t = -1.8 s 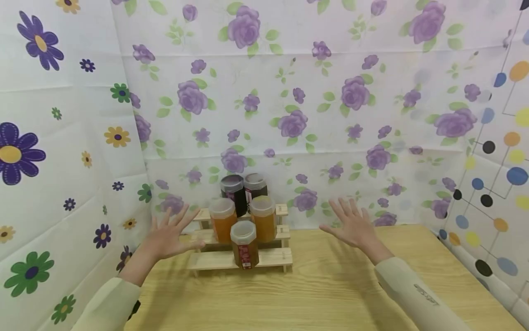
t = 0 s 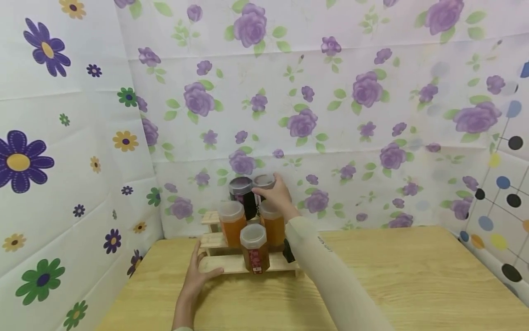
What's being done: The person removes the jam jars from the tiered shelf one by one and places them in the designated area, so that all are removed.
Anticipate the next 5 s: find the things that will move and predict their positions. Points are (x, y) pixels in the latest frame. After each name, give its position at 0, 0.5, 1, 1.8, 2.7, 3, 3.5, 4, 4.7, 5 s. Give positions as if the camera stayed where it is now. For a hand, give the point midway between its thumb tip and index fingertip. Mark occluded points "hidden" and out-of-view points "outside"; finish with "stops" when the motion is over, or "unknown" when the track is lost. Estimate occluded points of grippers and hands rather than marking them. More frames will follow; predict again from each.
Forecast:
dark jam jar with white label: (264, 188) (264, 187) (265, 188) (304, 176) (326, 212) (328, 219) (333, 225) (332, 226) (328, 224) (328, 224)
right hand: (262, 179) (262, 181) (263, 182) (301, 160) (324, 196) (325, 204) (331, 213) (330, 213) (313, 185) (267, 173)

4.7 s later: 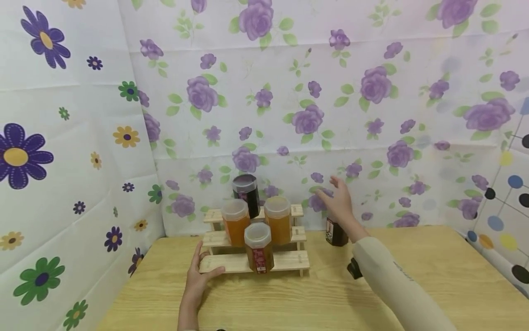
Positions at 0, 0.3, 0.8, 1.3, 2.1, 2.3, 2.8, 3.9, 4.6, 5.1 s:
dark purple jam jar: (246, 193) (246, 193) (246, 194) (245, 194) (260, 180) (285, 161) (341, 153) (377, 217) (374, 221) (372, 219)
right hand: (318, 183) (271, 171) (244, 174) (240, 181) (255, 165) (281, 147) (336, 137) (371, 199) (368, 206) unknown

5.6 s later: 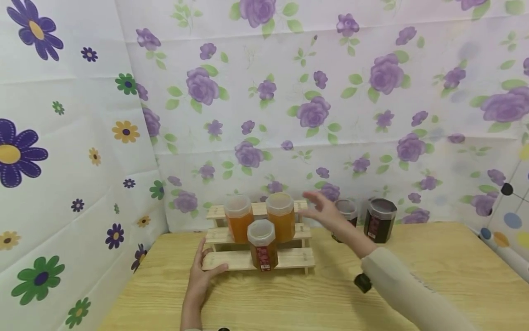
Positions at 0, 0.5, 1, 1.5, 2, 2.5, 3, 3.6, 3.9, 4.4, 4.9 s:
yellow jam jar: (281, 217) (281, 217) (286, 212) (313, 206) (344, 218) (351, 234) (354, 241) stops
right hand: (298, 200) (273, 203) (278, 197) (304, 190) (336, 200) (342, 217) (346, 223) (344, 196) (290, 203) (236, 194) (230, 200)

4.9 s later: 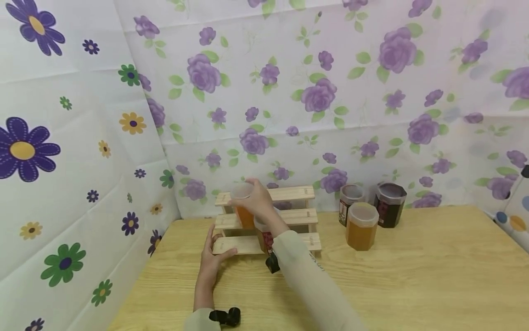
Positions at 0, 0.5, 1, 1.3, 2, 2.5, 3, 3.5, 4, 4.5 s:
orange jam jar: (245, 206) (244, 206) (246, 202) (249, 193) (322, 180) (386, 194) (412, 208) (403, 224) stops
right hand: (236, 189) (235, 189) (241, 182) (244, 173) (313, 163) (378, 173) (403, 183) (398, 201) (395, 204) (389, 190)

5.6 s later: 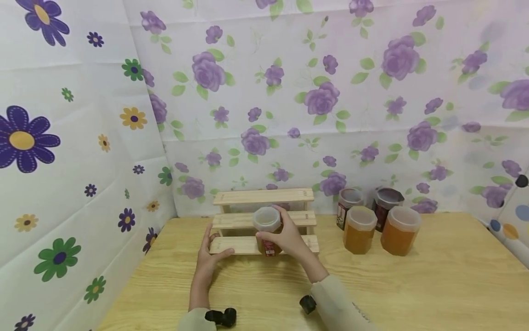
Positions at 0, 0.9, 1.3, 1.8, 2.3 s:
jam jar with red label: (268, 231) (266, 230) (275, 222) (300, 211) (356, 211)
right hand: (263, 217) (259, 214) (269, 206) (295, 193) (347, 191)

